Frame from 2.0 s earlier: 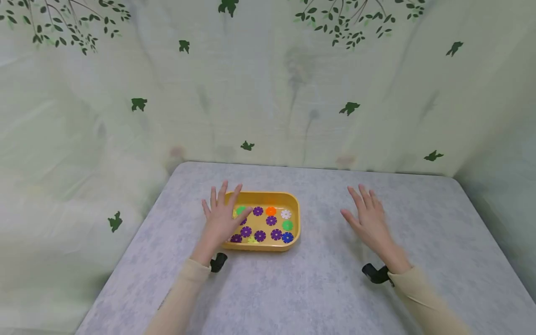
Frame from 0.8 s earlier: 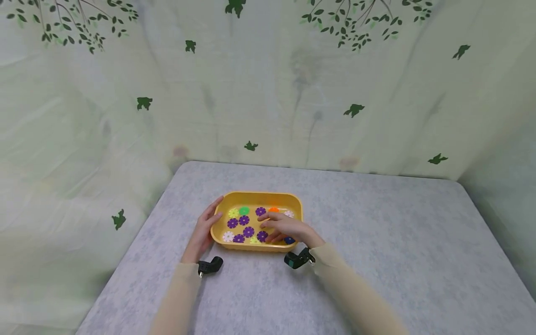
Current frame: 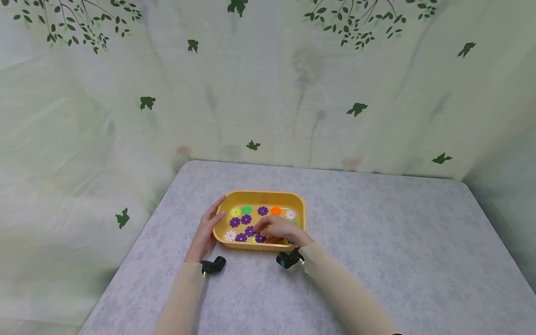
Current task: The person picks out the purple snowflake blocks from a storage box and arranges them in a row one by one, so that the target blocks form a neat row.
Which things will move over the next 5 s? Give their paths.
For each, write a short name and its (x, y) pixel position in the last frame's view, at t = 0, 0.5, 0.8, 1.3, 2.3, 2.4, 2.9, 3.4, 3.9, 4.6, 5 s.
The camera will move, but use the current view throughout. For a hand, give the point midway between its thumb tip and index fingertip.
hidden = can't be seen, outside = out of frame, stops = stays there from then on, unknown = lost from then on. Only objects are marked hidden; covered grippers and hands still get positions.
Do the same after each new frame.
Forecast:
purple snowflake block: (260, 237) (262, 235) (276, 218) (317, 220) (317, 226) stops
purple snowflake block: (276, 221) (276, 221) (276, 221) (276, 221) (276, 221) (276, 221) (273, 222) (270, 224) (269, 229) (282, 212) (322, 217)
right hand: (250, 232) (253, 230) (267, 216) (311, 215) (275, 207) (269, 210) (263, 218) (260, 223) (259, 230) (274, 208) (315, 213)

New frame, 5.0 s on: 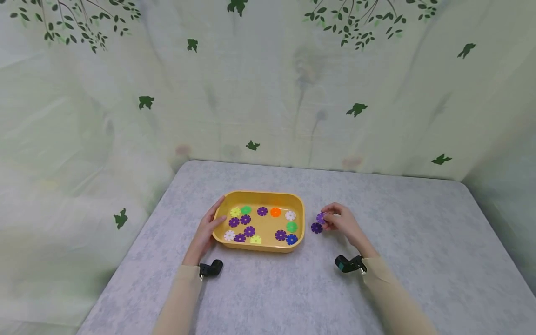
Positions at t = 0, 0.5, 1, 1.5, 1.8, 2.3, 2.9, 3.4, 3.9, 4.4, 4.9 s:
purple snowflake block: (322, 218) (331, 229) stops
purple snowflake block: (281, 234) (281, 234) (281, 234) (281, 234) (281, 234) (279, 234) (281, 216) (332, 217) (346, 231) stops
right hand: (315, 214) (324, 223) (291, 208) (263, 222) (264, 227) (264, 231) (273, 211) (326, 213) (339, 226) (309, 206) (261, 204)

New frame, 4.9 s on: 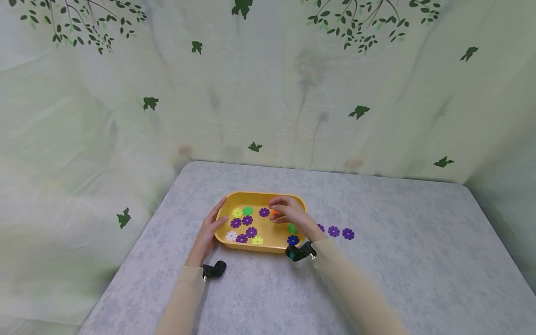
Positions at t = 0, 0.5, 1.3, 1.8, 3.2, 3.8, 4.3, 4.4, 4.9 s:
purple snowflake block: (265, 212) (265, 212) (264, 217) (267, 216) (365, 236) stops
right hand: (263, 205) (256, 206) (254, 216) (257, 211) (357, 230) (313, 211) (255, 215) (250, 217) (241, 225)

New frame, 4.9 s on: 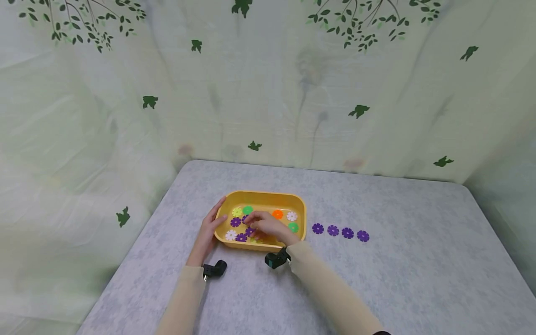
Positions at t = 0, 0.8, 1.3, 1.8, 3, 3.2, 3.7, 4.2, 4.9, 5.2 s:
purple snowflake block: (250, 232) (258, 227) (284, 210) (338, 211) (379, 238) stops
purple snowflake block: (241, 237) (241, 237) (241, 237) (241, 237) (241, 237) (241, 237) (241, 237) (241, 237) (246, 233) (261, 223)
right hand: (240, 224) (248, 224) (277, 205) (331, 206) (345, 212) (316, 208) (251, 219) (230, 231) (236, 229) (254, 217)

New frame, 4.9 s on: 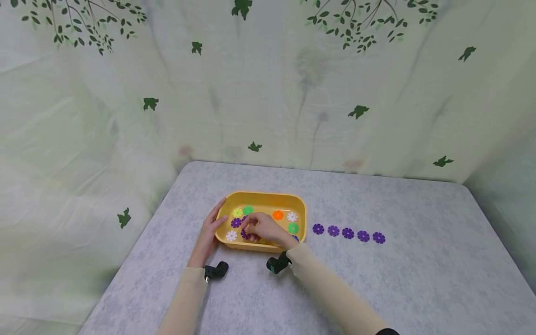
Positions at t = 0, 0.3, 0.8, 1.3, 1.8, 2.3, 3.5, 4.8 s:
purple snowflake block: (246, 234) (262, 223) (321, 209) (384, 226) (397, 240) hidden (396, 241) (396, 241)
purple snowflake block: (245, 219) (245, 219) (245, 219) (245, 219) (245, 219) (245, 219) (245, 219) (256, 226)
right hand: (236, 229) (254, 218) (315, 204) (377, 220) (391, 235) (355, 212) (241, 217) (246, 223)

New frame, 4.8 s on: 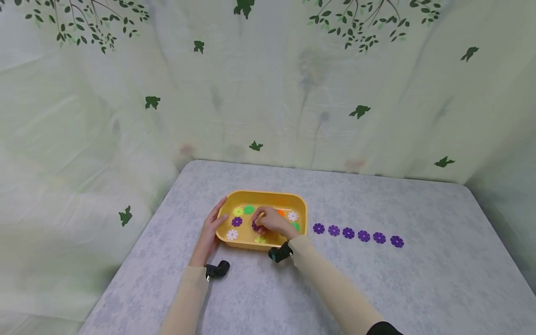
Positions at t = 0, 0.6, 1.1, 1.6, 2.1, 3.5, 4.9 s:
purple snowflake block: (256, 225) (298, 208) (372, 218) (413, 241) stops
purple snowflake block: (237, 221) (237, 221) (237, 221) (237, 221) (237, 221) (237, 221) (249, 221)
right hand: (246, 222) (290, 203) (364, 212) (407, 235) (398, 229) (235, 215) (238, 221)

